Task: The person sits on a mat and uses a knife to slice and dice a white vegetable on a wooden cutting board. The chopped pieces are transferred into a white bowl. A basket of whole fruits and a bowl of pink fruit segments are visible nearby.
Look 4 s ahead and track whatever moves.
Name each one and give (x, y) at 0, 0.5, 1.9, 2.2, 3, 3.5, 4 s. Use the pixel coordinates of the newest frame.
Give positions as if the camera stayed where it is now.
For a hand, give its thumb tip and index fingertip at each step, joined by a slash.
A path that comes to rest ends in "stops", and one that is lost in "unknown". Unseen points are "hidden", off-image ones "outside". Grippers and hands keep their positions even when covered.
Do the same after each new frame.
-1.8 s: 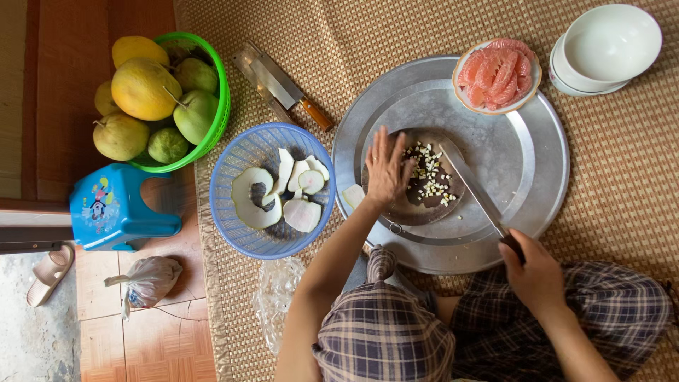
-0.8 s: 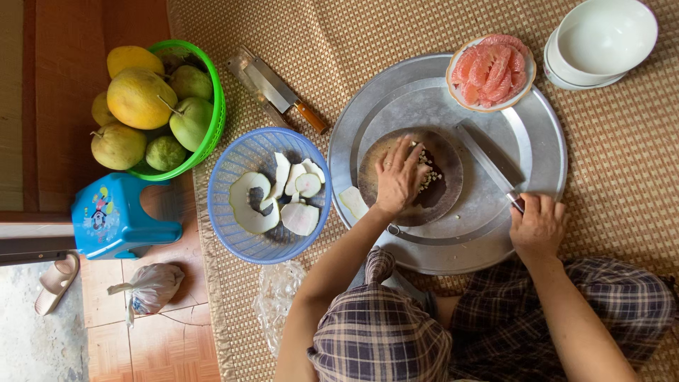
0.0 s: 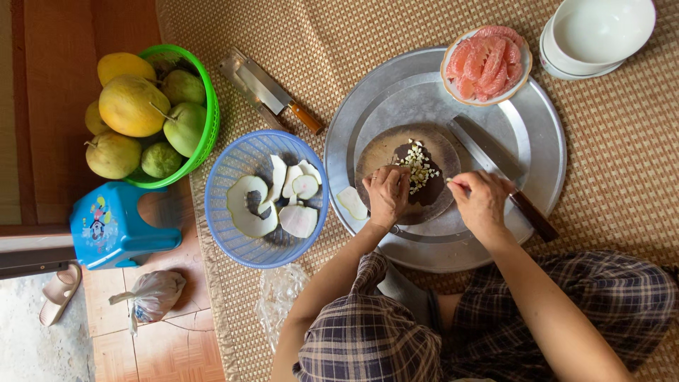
dark-handled kitchen knife: (501, 176) (501, 176) (501, 176) (501, 176) (498, 175) (472, 175) (444, 185)
cream-white bowl: (603, 30) (603, 30) (586, 119) (571, 141) (569, 135) stops
left hand: (406, 177)/(406, 172) (449, 165)/(434, 129) (514, 173)/(511, 137) (506, 184)/(503, 152) (411, 170)/(400, 152) (440, 169)/(430, 132) (431, 175)/(400, 150)
right hand: (448, 183)/(457, 182) (555, 97)/(569, 93) (597, 152)/(608, 132) (572, 174)/(592, 157) (504, 204)/(513, 180) (491, 210)/(493, 191) (462, 218)/(467, 199)

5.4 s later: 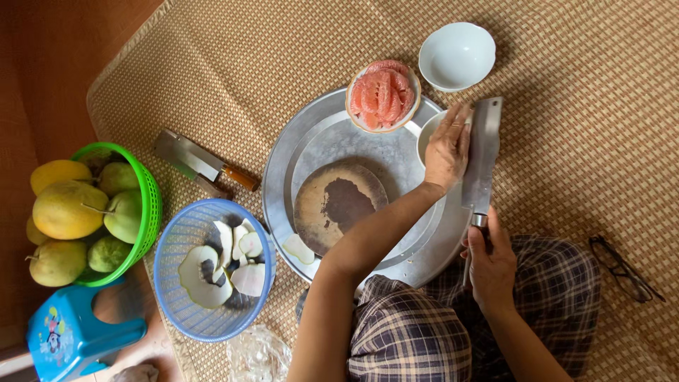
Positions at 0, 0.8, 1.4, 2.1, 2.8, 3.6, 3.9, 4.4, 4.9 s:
dark-handled kitchen knife: (480, 180) (402, 183) (353, 200) (355, 200) (354, 218) (337, 205) (353, 217) (336, 208) (360, 233)
piece of white pomelo rind: (298, 248) (298, 248) (298, 248) (314, 223) (329, 197) stops
left hand: (468, 126)/(468, 105) (367, 160)/(362, 149) (304, 215)/(304, 209) (299, 244)/(300, 241) (336, 211)/(329, 197) (330, 211)/(329, 199) (334, 211)/(329, 199) (330, 213)/(330, 204) (327, 214)/(329, 208)
right hand: (470, 229)/(485, 203) (429, 223)/(421, 202) (377, 230)/(361, 214) (387, 244)/(378, 213) (387, 260)/(377, 234) (370, 241)/(355, 216) (386, 258)/(373, 233) (370, 245)/(355, 222) (399, 277)/(382, 250)

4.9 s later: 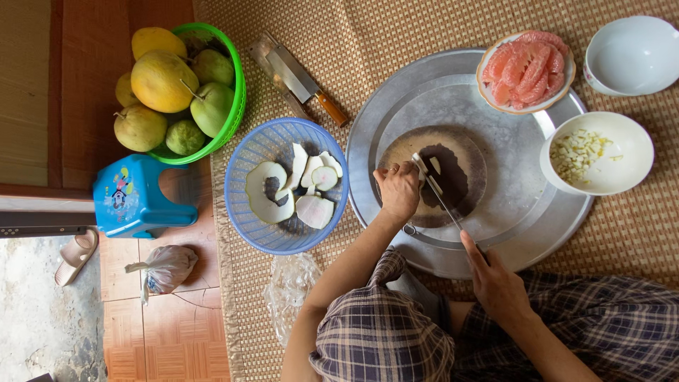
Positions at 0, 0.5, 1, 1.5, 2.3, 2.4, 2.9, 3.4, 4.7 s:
dark-handled kitchen knife: (449, 210) (428, 177) (443, 203) (430, 187) (414, 168) (418, 173) (442, 212) (426, 188) (440, 208)
piece of white pomelo rind: (418, 167) (413, 166) (412, 160) (412, 167) (414, 165) (417, 164) (416, 166) (420, 165) (436, 175)
right hand: (470, 265)/(465, 234) (446, 229)/(442, 200) (464, 256)/(459, 226) (447, 235)/(441, 207) (434, 217)/(428, 191) (434, 222)/(429, 197) (457, 264)/(454, 233) (439, 236)/(437, 208) (456, 259)/(455, 228)

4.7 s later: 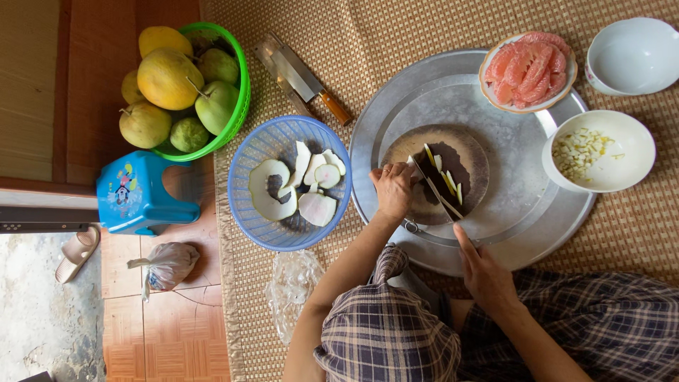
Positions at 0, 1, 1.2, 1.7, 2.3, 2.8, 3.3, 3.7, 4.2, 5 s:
dark-handled kitchen knife: (443, 206) (441, 211) (444, 216) (415, 180) (436, 215) (415, 181) (449, 202) (479, 170) stops
left hand: (414, 177)/(412, 165) (402, 176)/(409, 169) (408, 172)/(407, 168) (400, 179)/(405, 174) (400, 176)/(403, 174) (399, 181)/(403, 179) (408, 182)/(407, 181) (418, 199)/(424, 191) (428, 200)/(440, 195) (422, 195)/(428, 182)
right hand: (459, 257)/(458, 226) (458, 264)/(458, 232) (462, 271)/(463, 238) (432, 225)/(426, 199) (454, 268)/(453, 236) (428, 227)/(426, 199) (470, 258)/(466, 232) (495, 214)/(496, 186) (452, 218)/(463, 215) (442, 189)/(452, 172)

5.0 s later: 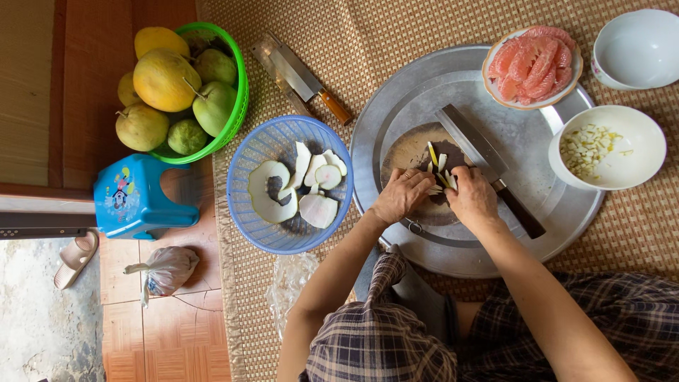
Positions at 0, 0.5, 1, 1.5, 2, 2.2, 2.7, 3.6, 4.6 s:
piece of white pomelo rind: (439, 176) (432, 172) (428, 175) (431, 179) (430, 179) (428, 177) stops
left hand: (426, 194)/(432, 181) (418, 195)/(430, 187) (415, 193)/(423, 186) (414, 188)/(434, 164) (424, 183)/(425, 167) (419, 184)/(415, 175) (413, 179)/(410, 176) (407, 185)/(410, 166) (428, 188)/(422, 165)
right hand: (447, 188)/(456, 170) (443, 158)/(445, 152) (430, 162)/(426, 153) (439, 143)/(433, 138) (440, 184)/(440, 179) (441, 193)/(446, 176) (439, 193)/(431, 181) (434, 185)/(430, 155) (489, 207)/(502, 177)

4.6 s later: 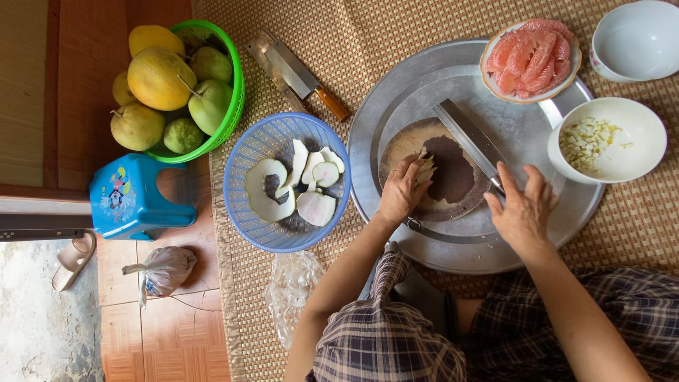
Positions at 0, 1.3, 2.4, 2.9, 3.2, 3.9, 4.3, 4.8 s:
dark-handled kitchen knife: (486, 166) (441, 186) (434, 177) (462, 202) (448, 181) (460, 198) (438, 173) (466, 201)
piece of white pomelo rind: (423, 169) (419, 163) (421, 164) (433, 161) stops
left hand: (428, 183)/(421, 160) (419, 179)/(422, 169) (414, 180)/(420, 172) (423, 170)/(429, 161) stops
right hand: (489, 201)/(503, 171) (459, 237)/(451, 206) (450, 227)/(448, 200) (483, 259)/(479, 225) (472, 230)/(459, 200) (479, 253)/(476, 219) (456, 217)/(449, 189) (482, 256)/(481, 223)

